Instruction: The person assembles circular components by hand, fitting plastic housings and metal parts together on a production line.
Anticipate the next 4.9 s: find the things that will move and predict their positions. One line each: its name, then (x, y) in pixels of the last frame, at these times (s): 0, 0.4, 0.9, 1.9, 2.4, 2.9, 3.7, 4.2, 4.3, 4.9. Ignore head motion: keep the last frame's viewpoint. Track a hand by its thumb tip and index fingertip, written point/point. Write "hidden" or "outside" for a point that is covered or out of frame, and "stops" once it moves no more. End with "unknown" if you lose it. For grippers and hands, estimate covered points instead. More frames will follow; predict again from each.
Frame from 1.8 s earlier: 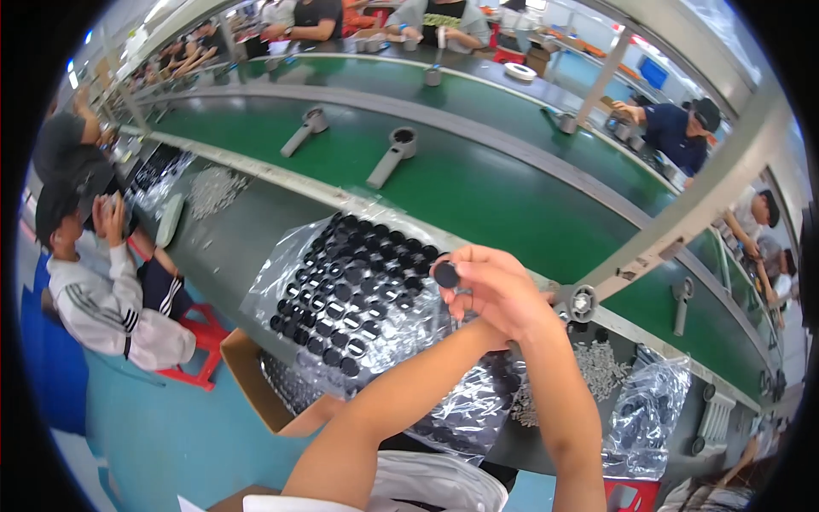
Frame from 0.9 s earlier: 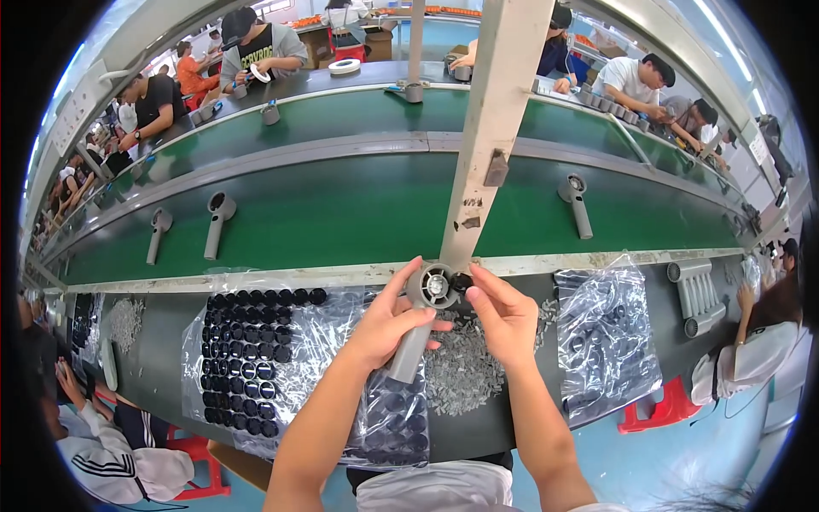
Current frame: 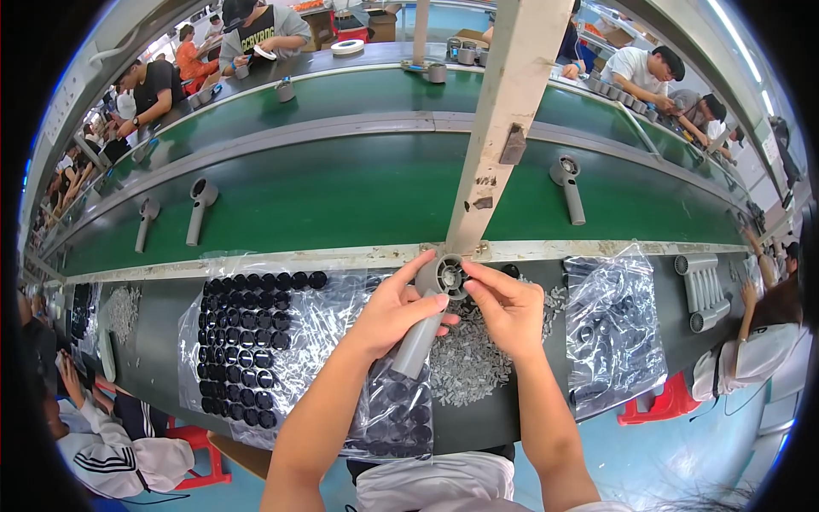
grey handheld fan housing: (431, 305) (429, 306) (434, 304) (452, 296) (461, 296) (466, 287) (510, 387) (559, 421) (568, 437) (433, 372)
round black cap: (466, 278) (454, 278) (454, 277) (458, 313) (460, 315) (457, 313) (500, 373) (527, 407) (513, 398) (423, 339)
left hand: (443, 298)/(432, 256) (448, 301)/(428, 257) (448, 297)/(425, 254) (453, 317)/(447, 263) (451, 315)/(447, 264) (451, 316)/(446, 268) (497, 349)/(503, 328) (520, 395)/(527, 362) (522, 401)/(529, 362) (427, 340)/(435, 309)
right hand: (470, 285)/(468, 263) (465, 293)/(460, 275) (467, 294)/(456, 277) (461, 313)/(453, 264) (452, 335)/(455, 262) (448, 338)/(450, 264) unknown

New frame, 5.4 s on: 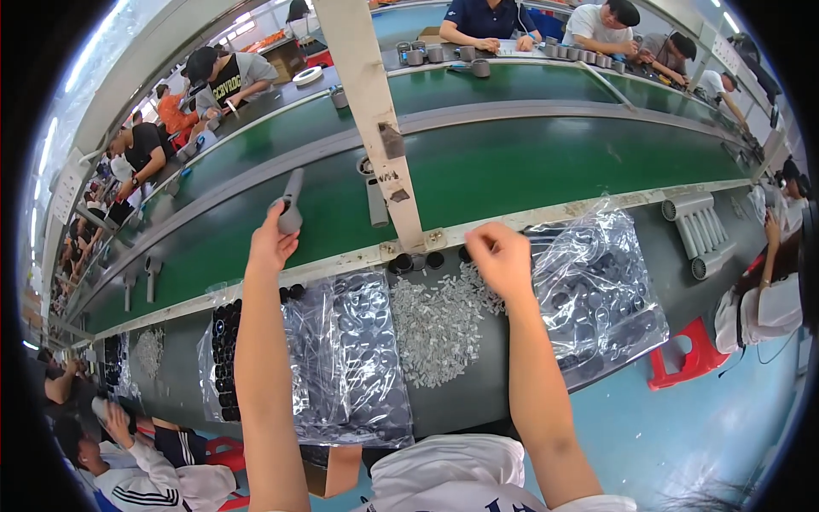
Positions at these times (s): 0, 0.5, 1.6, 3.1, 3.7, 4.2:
grey handheld fan housing: (290, 207) (296, 204) (188, 252) stops
grey handheld fan housing: (374, 187) (374, 187) (366, 242) (409, 262) (396, 253) (369, 232)
left hand: (280, 201)/(289, 215) (297, 201)/(279, 212) (396, 274)/(391, 249) (424, 299)/(418, 284) (413, 285)/(409, 278) (391, 262)/(390, 255)
right hand: (471, 238)/(474, 241) (427, 276)/(430, 270) (444, 257)/(435, 251) (430, 270)/(419, 252) (426, 300)/(397, 260) (312, 294)/(302, 284)

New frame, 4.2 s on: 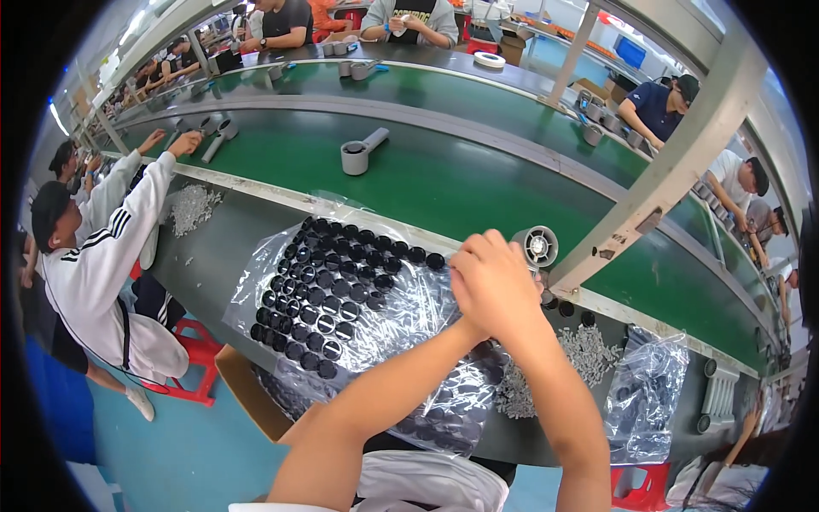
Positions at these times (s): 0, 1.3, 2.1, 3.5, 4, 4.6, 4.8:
grey handheld fan housing: (535, 252) (527, 296) (534, 308) (538, 302) (554, 316) (538, 320) (535, 321)
round black cap: hidden (583, 298) (574, 299) (563, 301) (570, 321) (554, 322) (553, 323)
left hand: (544, 291)/(542, 284) (546, 305)/(547, 258) (547, 325)/(553, 265) (559, 305)/(545, 261) (564, 327)/(568, 291) (556, 317)/(556, 290) (557, 319)/(557, 290)
right hand: (472, 276)/(469, 260) (590, 308)/(594, 288) (579, 312)/(586, 298) (576, 319)/(591, 292) (579, 318)/(571, 295) (556, 329)/(562, 296) (564, 327)/(565, 296)

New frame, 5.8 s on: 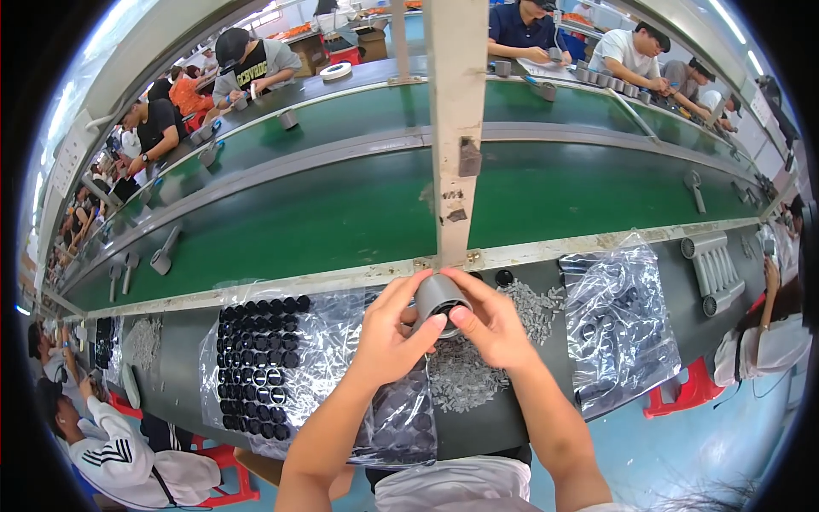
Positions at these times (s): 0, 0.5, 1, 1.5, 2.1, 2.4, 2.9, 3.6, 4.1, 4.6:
grey handheld fan housing: (438, 302) (434, 306) (439, 306) (311, 217) (340, 197) (310, 205) stops
round black cap: (447, 312) (433, 318) (433, 306) (298, 188) (332, 177) (308, 184) stops
left hand: (439, 319)/(430, 273) (428, 319)/(423, 278) (398, 354)/(401, 328) (298, 222)/(313, 227) (319, 217)/(316, 215) (398, 278)/(402, 274) (432, 321)/(443, 304) stops
right hand: (450, 313)/(444, 273) (427, 334)/(431, 275) (437, 319)/(439, 260) (450, 338)/(443, 332) (443, 337)/(437, 335) (432, 321)/(427, 316) (443, 325)/(436, 323) (448, 321)/(445, 320) (450, 316)/(445, 315) unknown

